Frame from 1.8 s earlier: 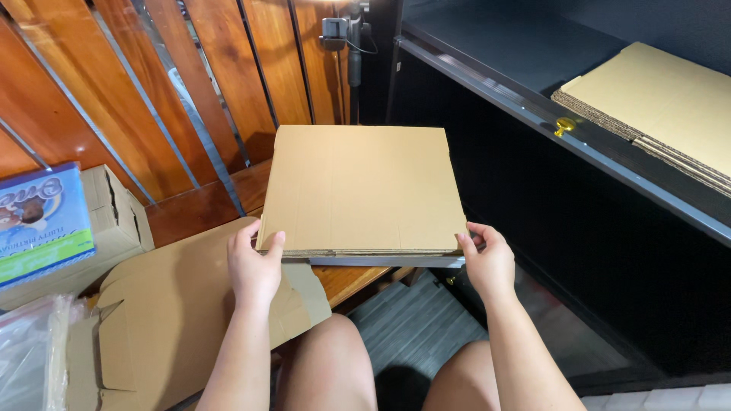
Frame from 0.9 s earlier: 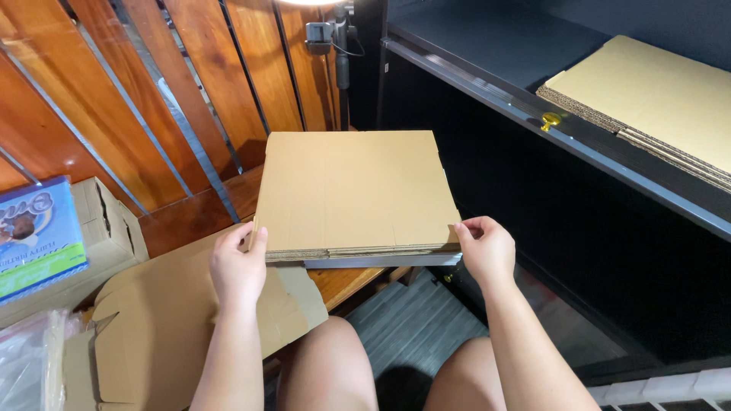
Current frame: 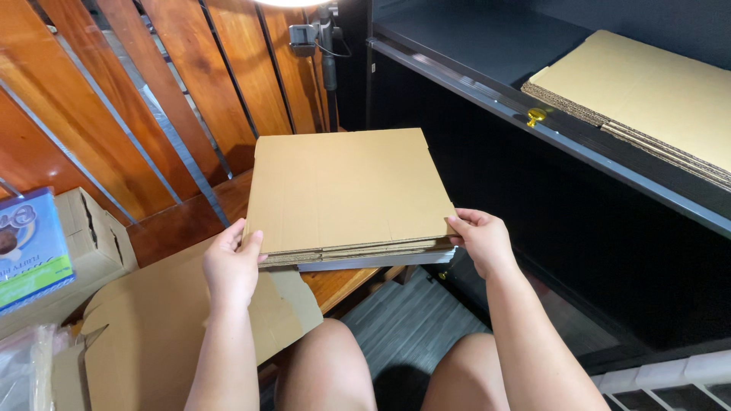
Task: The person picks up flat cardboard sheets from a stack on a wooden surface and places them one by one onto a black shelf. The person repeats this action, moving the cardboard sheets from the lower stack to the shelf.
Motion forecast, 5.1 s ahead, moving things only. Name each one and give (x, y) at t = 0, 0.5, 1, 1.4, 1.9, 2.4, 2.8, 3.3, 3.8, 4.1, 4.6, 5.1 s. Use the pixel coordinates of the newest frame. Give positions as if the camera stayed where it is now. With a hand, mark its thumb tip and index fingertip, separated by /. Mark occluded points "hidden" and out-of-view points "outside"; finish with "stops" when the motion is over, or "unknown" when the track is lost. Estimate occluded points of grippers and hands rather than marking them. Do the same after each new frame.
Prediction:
flat brown cardboard sheet: (346, 187) (346, 187) (344, 168) (433, 134) (581, 82) (674, 75) (709, 72) (715, 79) (700, 97) (702, 99) stops
left hand: (259, 235)/(241, 225) (259, 235)/(241, 223) (241, 247)/(214, 224) (329, 230)/(293, 186) (457, 144)/(422, 98) (539, 104)/(513, 60) (559, 79)/(548, 43) (575, 79)/(558, 50) (562, 88)/(545, 65) (564, 91)/(547, 69) stops
right hand: (448, 216)/(454, 211) (450, 215)/(453, 209) (486, 189)/(481, 179) (609, 160)/(609, 148) outside outside outside outside outside outside outside outside

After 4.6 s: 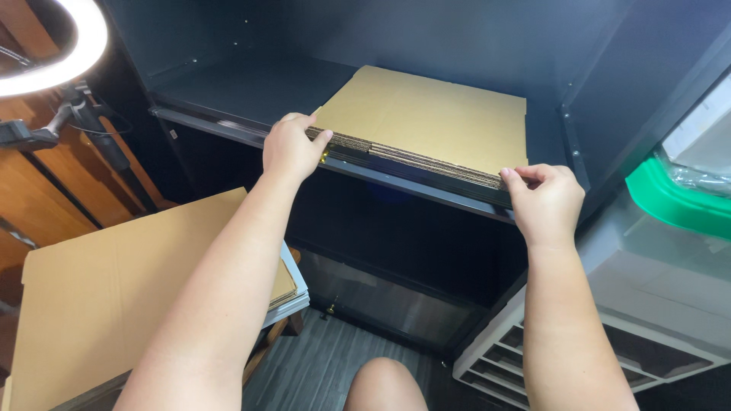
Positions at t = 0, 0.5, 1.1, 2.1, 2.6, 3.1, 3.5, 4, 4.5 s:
flat brown cardboard sheet: (432, 116) (432, 117) (399, 118) stops
flat brown cardboard sheet: (128, 289) (128, 289) (128, 289) (143, 290) (144, 288) (138, 285) stops
left hand: (326, 133)/(314, 119) (326, 133)/(314, 119) (227, 257)/(207, 235) (32, 397)/(6, 394) (7, 399)/outside (4, 388)/outside (29, 383)/outside (27, 387)/outside (30, 387)/outside
right hand: (512, 173)/(520, 171) (513, 171)/(522, 171) (437, 187)/(439, 180) (270, 283)/(284, 265) (282, 275)/(290, 265) (273, 268)/(286, 259) (265, 275)/(278, 260) stops

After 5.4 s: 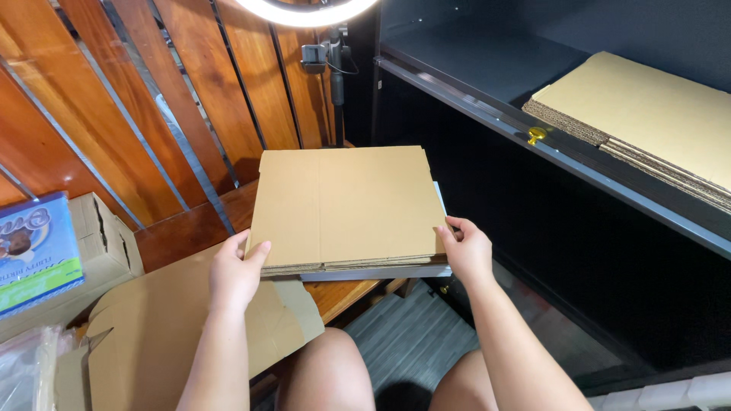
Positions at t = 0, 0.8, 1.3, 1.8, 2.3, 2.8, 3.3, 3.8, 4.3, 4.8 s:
flat brown cardboard sheet: (345, 202) (343, 195) (363, 179) (475, 137) (584, 114) (681, 85) (706, 92) (688, 108) (683, 118) (689, 121)
left hand: (273, 245)/(252, 235) (252, 232)/(234, 229) (265, 246)/(248, 229) (373, 222)/(355, 180) (468, 170)/(450, 131) (550, 110)/(540, 69) (571, 93)/(557, 70) (563, 101)/(552, 81) (555, 105)/(544, 92) (560, 109)/(548, 94)
right hand: (440, 228)/(448, 222) (448, 216)/(450, 208) (504, 196)/(494, 188) (669, 177)/(664, 167) outside outside outside outside outside outside

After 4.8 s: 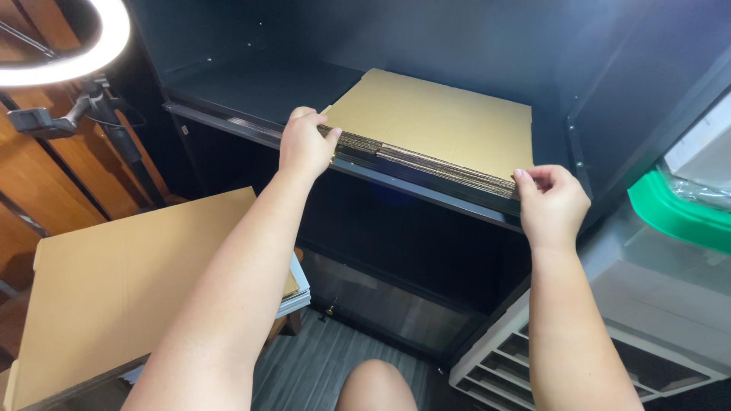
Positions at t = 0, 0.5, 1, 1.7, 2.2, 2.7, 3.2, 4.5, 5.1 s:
left hand: (334, 131)/(323, 119) (332, 143)/(325, 121) (314, 157)/(323, 120) (281, 190)/(264, 151) (105, 355)/(53, 337) (74, 361)/(35, 360) (70, 355)/(17, 353) (65, 351)/(17, 357) (52, 366)/(7, 373)
right hand: (520, 174)/(528, 176) (523, 183)/(524, 182) (526, 189)/(522, 182) (506, 205)/(504, 197) (303, 287)/(309, 254) (246, 293)/(260, 267) (240, 287)/(264, 265) (243, 283)/(262, 262) (262, 282)/(286, 259)

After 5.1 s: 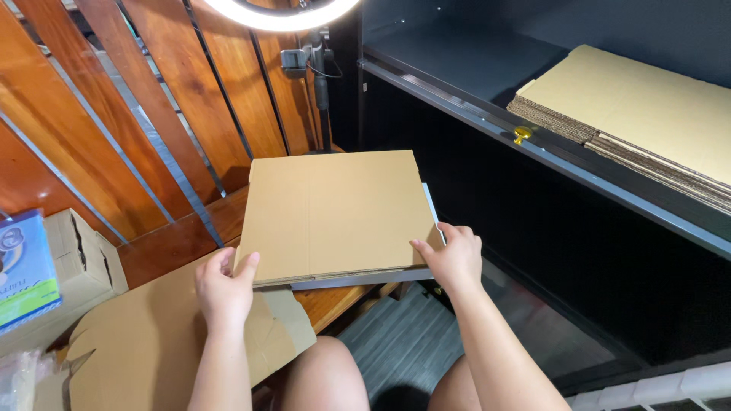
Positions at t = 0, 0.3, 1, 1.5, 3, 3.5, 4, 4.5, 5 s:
flat brown cardboard sheet: (332, 212) (334, 212) (333, 209) (332, 207) (531, 119) (659, 96) (714, 86) (703, 100) (690, 109)
left hand: (257, 257)/(230, 252) (250, 257)/(237, 254) (242, 252)/(233, 247) (241, 250)/(223, 247) (398, 189)/(397, 154) (495, 127)/(501, 119) (555, 89)/(537, 60) (552, 91)/(537, 69) (543, 104)/(535, 85)
right hand: (416, 243)/(439, 228) (420, 244)/(441, 232) (432, 236)/(440, 229) (437, 234)/(441, 218) (714, 189)/(713, 164) outside outside outside outside

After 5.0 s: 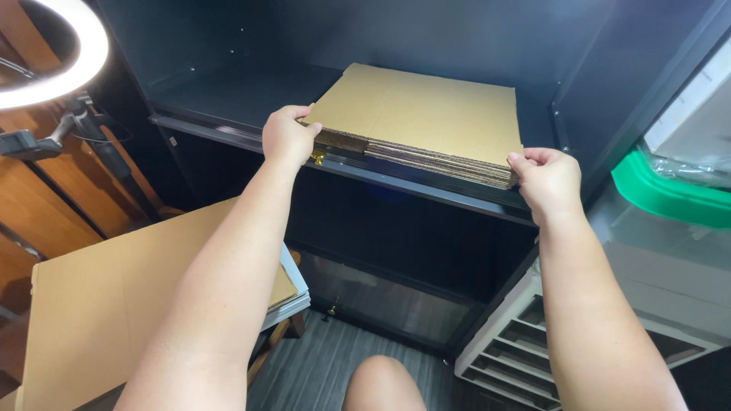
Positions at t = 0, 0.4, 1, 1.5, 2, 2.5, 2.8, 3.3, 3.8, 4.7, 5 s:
flat brown cardboard sheet: (420, 111) (423, 113) (424, 114) (421, 114) (423, 116) (380, 116) stops
left hand: (320, 128)/(309, 113) (314, 127)/(305, 116) (315, 134)/(310, 121) (292, 156)/(308, 117) (299, 155)/(307, 120) (190, 266)/(197, 247) (26, 371)/(10, 362) (44, 406)/(5, 400) (47, 406)/(3, 408) (50, 404)/(7, 404) (43, 407)/(7, 398)
right hand: (512, 154)/(521, 154) (512, 160)/(522, 158) (520, 161)/(520, 162) (514, 163)/(515, 169) (516, 165)/(515, 170) (416, 193)/(415, 183) (320, 250)/(319, 246) (252, 290)/(269, 262) (248, 292)/(269, 260) (246, 291)/(266, 262) (242, 294)/(266, 262)

